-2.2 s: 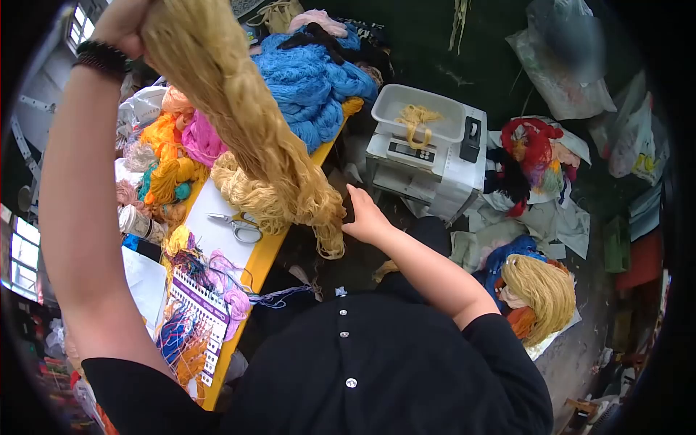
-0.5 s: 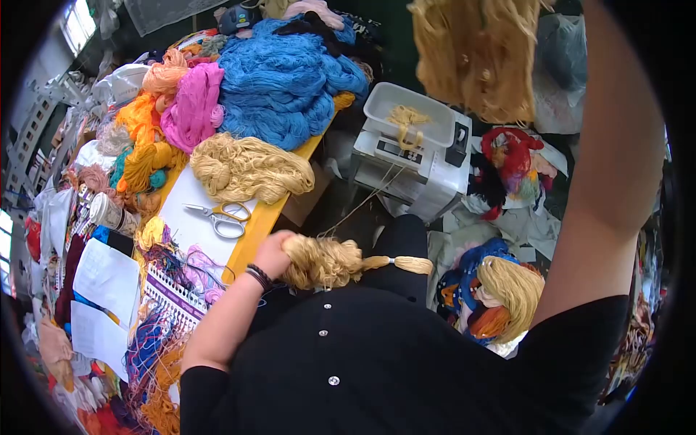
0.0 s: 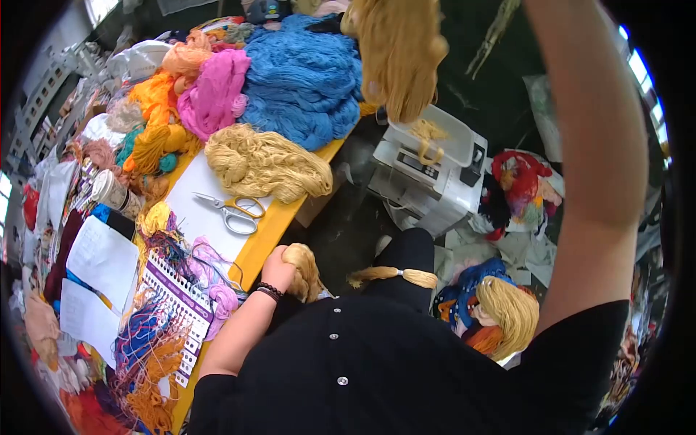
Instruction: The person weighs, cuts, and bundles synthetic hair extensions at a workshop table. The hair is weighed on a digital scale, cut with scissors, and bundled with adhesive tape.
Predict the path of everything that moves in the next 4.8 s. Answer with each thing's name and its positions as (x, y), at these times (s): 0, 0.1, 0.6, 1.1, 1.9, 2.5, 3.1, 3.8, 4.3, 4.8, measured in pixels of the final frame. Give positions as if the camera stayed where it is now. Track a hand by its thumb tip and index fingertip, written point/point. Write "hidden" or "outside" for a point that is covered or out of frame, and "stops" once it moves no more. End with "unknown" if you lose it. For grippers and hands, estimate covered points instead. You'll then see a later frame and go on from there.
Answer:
blonde fiber hank: hidden hidden (279, 224) (302, 217) (377, 209) (384, 199) (359, 229) (429, 222) (395, 213) (395, 233)

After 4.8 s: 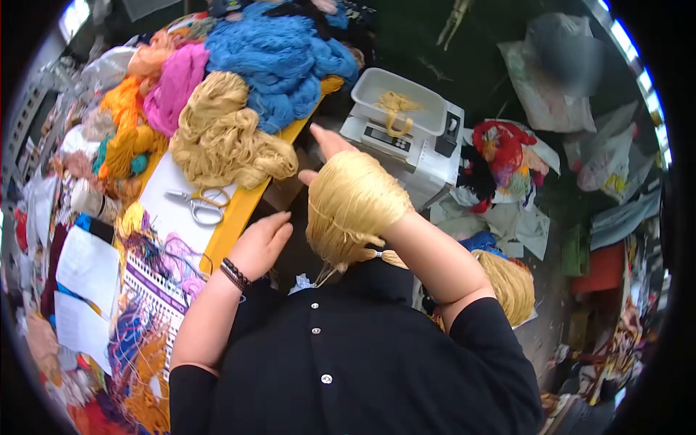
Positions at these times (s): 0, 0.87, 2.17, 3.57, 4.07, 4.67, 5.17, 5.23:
blonde fiber hank: (350, 207) (246, 244) (331, 170) (345, 265) (334, 261) (335, 254) (329, 254) (327, 255)
scissors with yellow and white handles: (198, 202) (198, 202) (462, 244) (436, 279) (404, 240) (370, 270) (369, 250) (369, 251)
left hand: (287, 230)/(285, 216) (237, 236)/(267, 214) (232, 62)/(326, 25) (231, 245)/(253, 235) (222, 228)/(248, 199) stops
right hand: (307, 172)/(321, 126) (282, 217)/(289, 214) (443, 271)/(450, 263) (434, 281)/(427, 297) (396, 265)/(395, 259) (381, 283)/(391, 290) (382, 265)/(380, 274) (387, 267)/(384, 278)

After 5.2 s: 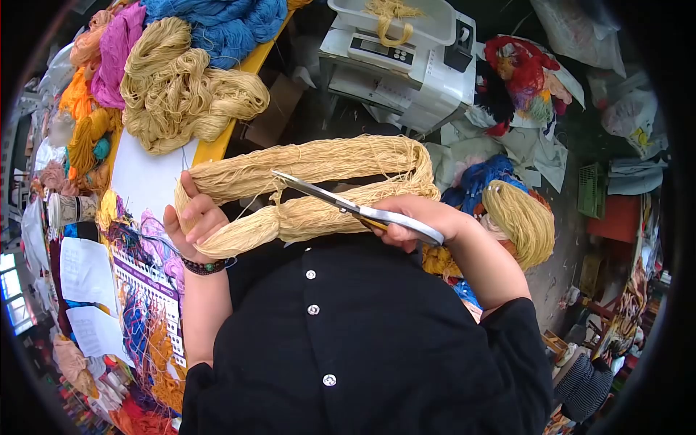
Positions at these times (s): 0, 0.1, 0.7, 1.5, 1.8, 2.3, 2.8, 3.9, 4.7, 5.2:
blonde fiber hank: (310, 215) (309, 215) (312, 186) (313, 191) (310, 192) (309, 187) (307, 219) (331, 211) (338, 208) (331, 212)
scissors with yellow and white handles: (361, 212) (360, 215) (375, 219) (368, 230) (360, 228) (353, 214) (368, 190) (459, 200) (457, 245) (457, 236)
left hand: (168, 213)/(188, 172) (168, 206)/(190, 164) (181, 193)/(201, 164) (176, 196)/(201, 170) (174, 197)/(200, 171) (177, 197)/(202, 169) (163, 204)/(195, 166) (158, 212)/(184, 174) (160, 206)/(182, 172) (140, 211)/(167, 176)
right hand: (381, 232)/(381, 237) (388, 237)/(387, 242) (428, 224)/(400, 248) (389, 254)/(402, 250) (378, 250)/(394, 248) (385, 238)/(379, 237) (368, 203)/(383, 218) (457, 214)/(452, 224) (457, 254)/(450, 269) (460, 238)/(450, 258)

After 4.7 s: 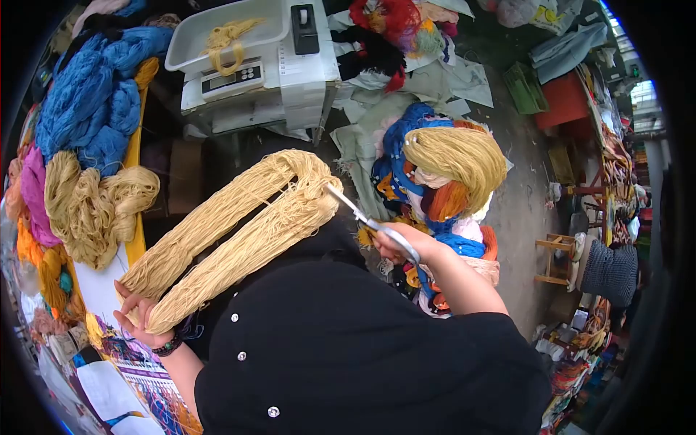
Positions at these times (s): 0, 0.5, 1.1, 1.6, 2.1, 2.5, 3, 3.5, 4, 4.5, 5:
blonde fiber hank: (250, 245) (249, 250) (250, 248) (243, 243) (172, 279) (146, 248) (158, 216) (150, 261) (160, 256) (166, 269) (131, 289)
scissors with yellow and white handles: (373, 224) (371, 214) (364, 216) (373, 189) (375, 137) (241, 213) (193, 245) (192, 253) (190, 259) (180, 266) (165, 236)
left hand: (115, 313)/(117, 279) (104, 323)/(107, 288) (104, 316)/(109, 283) (101, 321)/(106, 285) (52, 356)/(43, 298) (128, 225)/(154, 218) (134, 266)/(145, 256) (156, 279)/(163, 281) (156, 289)/(164, 284) (163, 298)/(174, 290) (120, 301)/(131, 280)
right hand: (375, 233)/(381, 248) (373, 216)/(377, 238) (367, 216)/(369, 242) (382, 189)/(366, 215) (357, 149)/(356, 162) (244, 246)/(260, 239) (202, 252)/(215, 276) (195, 277)/(217, 263) (190, 283)/(217, 269) (185, 291)/(206, 274) (165, 265)/(195, 250)

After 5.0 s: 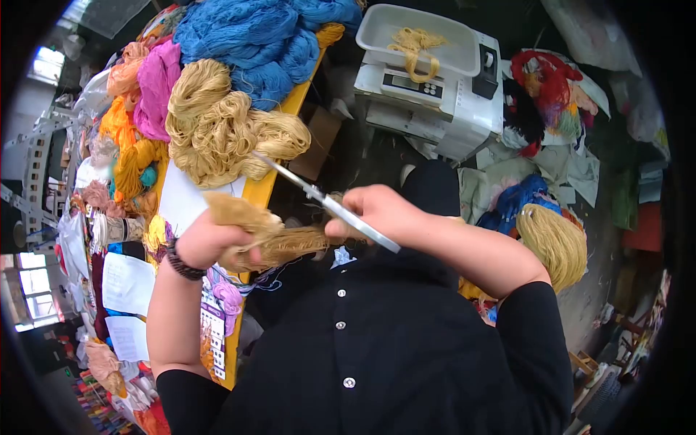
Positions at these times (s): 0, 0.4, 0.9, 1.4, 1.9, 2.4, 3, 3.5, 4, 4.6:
blonde fiber hank: (266, 234) (226, 262) (168, 202) (279, 195) (468, 246) (479, 257) (423, 219) (383, 224) (449, 239) (458, 266)
scissors with yellow and white handles: (328, 203) (234, 206) (221, 205) (210, 204) stops
loose blonde tie threads: hidden hidden hidden hidden hidden hidden (338, 200) (327, 222) (319, 240) (336, 219)
left hand: (248, 240)/(268, 225) (246, 274)/(244, 257) (151, 248)/(151, 245) (55, 128)/(56, 122) (371, 226)/(374, 219) (417, 237)/(418, 239) (279, 188)/(282, 194) (323, 239)/(333, 239) (308, 222)/(309, 225) (326, 208)/(330, 213)
right hand: (325, 232)/(350, 229) (244, 218)/(260, 207) (212, 219)/(215, 213) (423, 275)/(377, 244) (559, 303)/(534, 272) (546, 326)/(505, 303) (518, 182)/(501, 168) (383, 200)/(388, 183) (592, 197)/(571, 184) (593, 235)/(568, 220)

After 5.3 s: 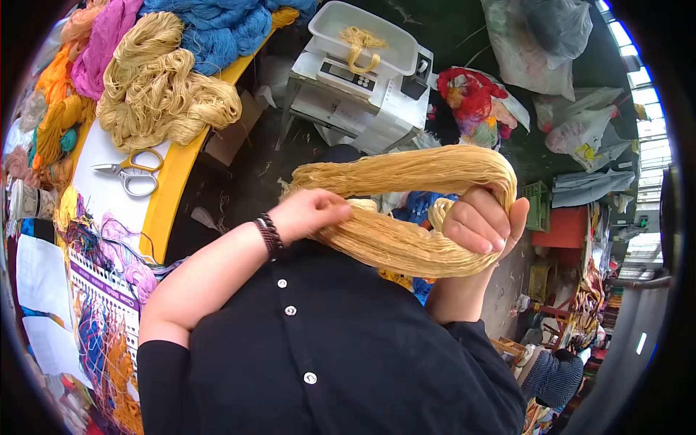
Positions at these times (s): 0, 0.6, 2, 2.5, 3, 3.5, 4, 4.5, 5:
blonde fiber hank: (408, 228) (385, 197) (268, 162) (229, 119) (222, 159) (187, 202) (190, 206) (186, 205) (165, 209)
thin folded blonde fiber bundle: (362, 46) (362, 46) (362, 46) (366, 47) (364, 84) (301, 128) (294, 128) (239, 185) (338, 114)
loose blonde tie threads: (250, 209) (239, 228) hidden hidden hidden hidden hidden hidden hidden
left hand: (348, 212)/(344, 211) (196, 239)/(199, 249) (223, 235)/(262, 171) (108, 162)/(151, 68) (175, 156)/(192, 105) (213, 204)/(210, 174) (214, 205)/(214, 178) (212, 202)/(208, 182) (53, 208)/(54, 218)
right hand: (528, 200)/(502, 180) (490, 158)/(463, 142) (364, 84)/(364, 72) (372, 76)/(376, 76) (302, 97)/(284, 112) (223, 208)/(234, 211) (224, 210)/(233, 208) (231, 200)/(224, 197) (420, 95)/(412, 112)

